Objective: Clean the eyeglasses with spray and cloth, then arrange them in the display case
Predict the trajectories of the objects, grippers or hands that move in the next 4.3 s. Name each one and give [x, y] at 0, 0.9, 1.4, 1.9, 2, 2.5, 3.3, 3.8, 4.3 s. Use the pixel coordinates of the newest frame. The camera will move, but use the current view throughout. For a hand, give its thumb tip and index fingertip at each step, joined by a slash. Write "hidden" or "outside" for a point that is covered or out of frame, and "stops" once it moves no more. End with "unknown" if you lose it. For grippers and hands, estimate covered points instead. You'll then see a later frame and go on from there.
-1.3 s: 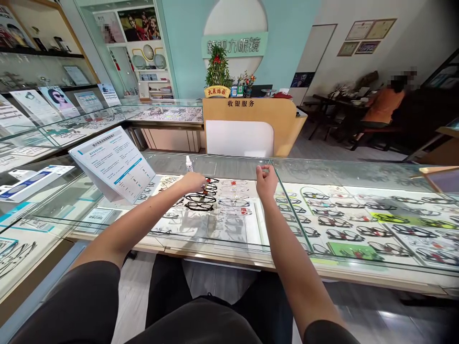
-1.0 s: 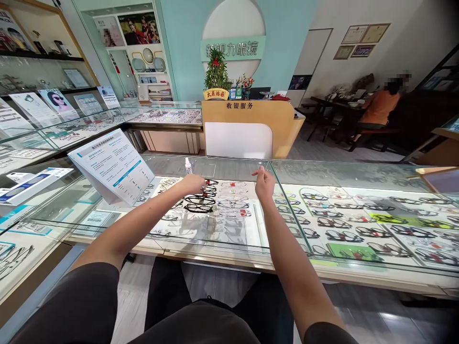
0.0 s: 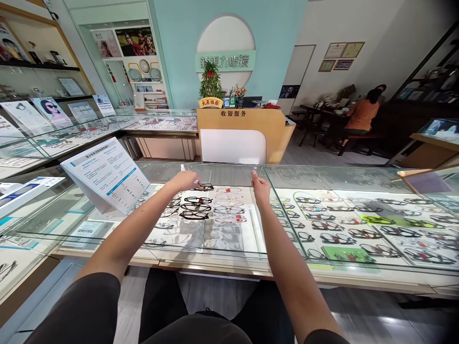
black-framed eyeglasses: [202, 187] [214, 175] [216, 178] [216, 178] [216, 178] [216, 178] [219, 181] [209, 174] [216, 176]
left hand: [198, 187]/[198, 186] [214, 175]/[211, 179] [215, 178]/[213, 182] [217, 180]/[213, 181] [216, 180]/[213, 181] [214, 179]/[214, 181] [218, 182]/[216, 184] [208, 174]/[207, 176] [216, 180]/[214, 182]
right hand: [253, 170]/[256, 186] [218, 179]/[218, 185] [216, 183]/[219, 186] [217, 182]/[220, 185] [216, 182]/[221, 185] [236, 171]/[238, 173] [231, 179]/[239, 167] [232, 187]/[229, 176] [211, 189]/[213, 180]

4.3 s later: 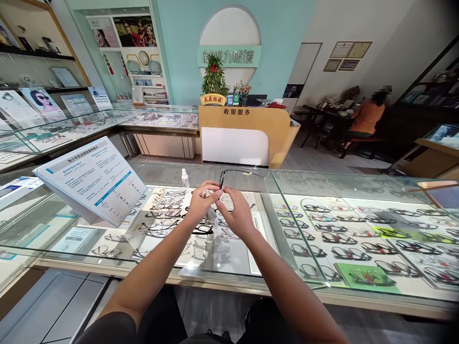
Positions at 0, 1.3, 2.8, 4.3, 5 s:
black-framed eyeglasses: [223, 185] [231, 183] [234, 181] [229, 186] [229, 186]
small white spray bottle: [185, 179] [185, 179] [199, 173] [209, 202] [168, 185]
beige cleaning cloth: [209, 195] [163, 198] [170, 202] stops
left hand: [224, 191]/[220, 193] [188, 184]/[178, 176] [205, 176]/[202, 169] [218, 190]/[212, 197] unknown
right hand: [217, 201]/[218, 190] [227, 191]/[224, 186] [231, 189]/[227, 185] [226, 191]/[219, 188] [228, 190]/[221, 186]

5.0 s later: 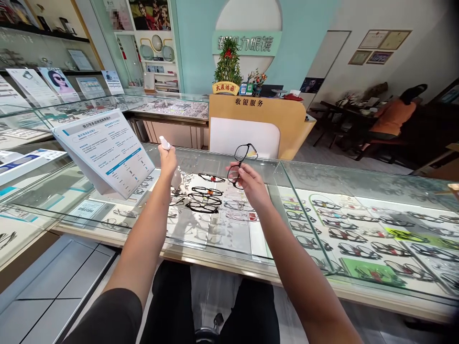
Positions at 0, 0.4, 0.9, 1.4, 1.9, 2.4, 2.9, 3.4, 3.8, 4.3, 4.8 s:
small white spray bottle: [177, 159] [163, 155] [164, 158] stops
beige cleaning cloth: [176, 180] [176, 180] [176, 180] [176, 180] [179, 181] [197, 159] [223, 186] [224, 187] [224, 189] [226, 184] [228, 184]

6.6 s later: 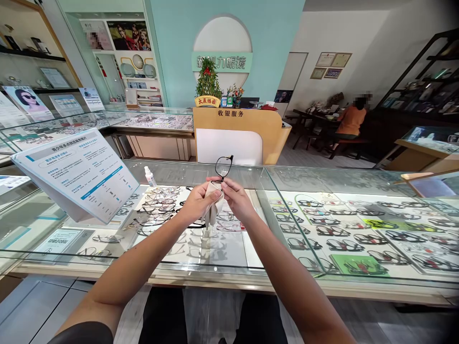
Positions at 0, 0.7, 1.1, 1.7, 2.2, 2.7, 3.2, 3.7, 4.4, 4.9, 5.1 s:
black-framed eyeglasses: [222, 177] [220, 179] [219, 180] [220, 180] [226, 177] [212, 189] [212, 189] [213, 188] [211, 189] [209, 190] [213, 188]
beige cleaning cloth: [212, 199] [211, 200] [209, 202] [211, 206] [213, 202] [201, 193] [200, 192] [201, 195] [202, 193] [202, 197] [204, 194]
left hand: [225, 191]/[222, 196] [223, 190]/[219, 194] [219, 186]/[217, 194] [217, 184]/[219, 197] [218, 183]/[214, 196] [200, 170]/[205, 180] [201, 170]/[206, 183] [210, 181]/[207, 186] [216, 188]/[214, 183] [204, 173]/[210, 180] [212, 182]/[214, 176]
right hand: [219, 183]/[209, 181] [218, 184]/[209, 184] [218, 184]/[206, 183] [220, 182]/[210, 183] [227, 177]/[217, 178] [214, 188]/[205, 194] [212, 188]/[204, 195] [214, 187]/[207, 196] [210, 191]/[208, 203] [210, 190]/[204, 200] [214, 186]/[208, 198]

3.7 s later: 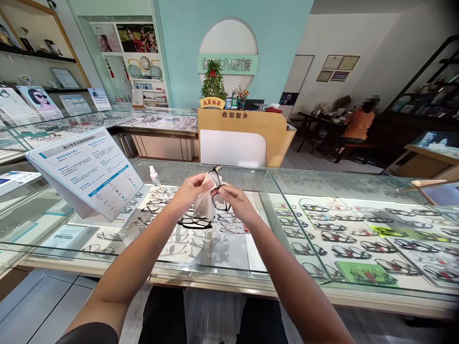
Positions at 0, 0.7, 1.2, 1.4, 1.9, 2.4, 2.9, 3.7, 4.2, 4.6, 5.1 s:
black-framed eyeglasses: [217, 189] [215, 190] [214, 191] [217, 190] [210, 193] [234, 176] [236, 175] [246, 148] [248, 158] [239, 135] [231, 125]
beige cleaning cloth: [206, 196] [207, 194] [207, 198] [209, 194] [203, 199] [190, 193] [244, 253] [224, 251] stops
left hand: [215, 182]/[211, 187] [221, 189]/[218, 184] [209, 174]/[214, 181] [217, 184]/[218, 178] [207, 173]/[211, 182] [192, 163]/[197, 174] [250, 251]/[253, 251] [215, 150]/[221, 161] [242, 167]/[235, 130] [230, 141]/[211, 111] [225, 133]/[199, 106]
right hand: [219, 189]/[211, 197] [215, 192]/[212, 204] [215, 191]/[208, 201] [219, 187]/[212, 199] [212, 193]/[204, 205] [239, 175]/[226, 182] [240, 172]/[229, 180] [248, 140]/[239, 159] [247, 149]/[245, 175] [264, 133]/[271, 117] [246, 139]/[261, 116]

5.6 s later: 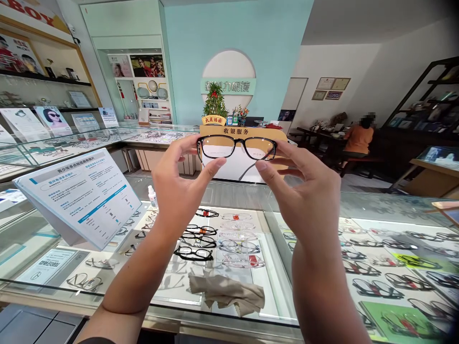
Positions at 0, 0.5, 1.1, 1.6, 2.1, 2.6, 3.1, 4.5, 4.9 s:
right hand: [259, 163]/[267, 139] [263, 161]/[268, 137] [263, 161]/[271, 136] [262, 163]/[261, 146] [261, 163]/[261, 146] [261, 163]/[263, 145] [261, 162]/[267, 141] [254, 162]/[266, 134] [292, 150]/[274, 140]

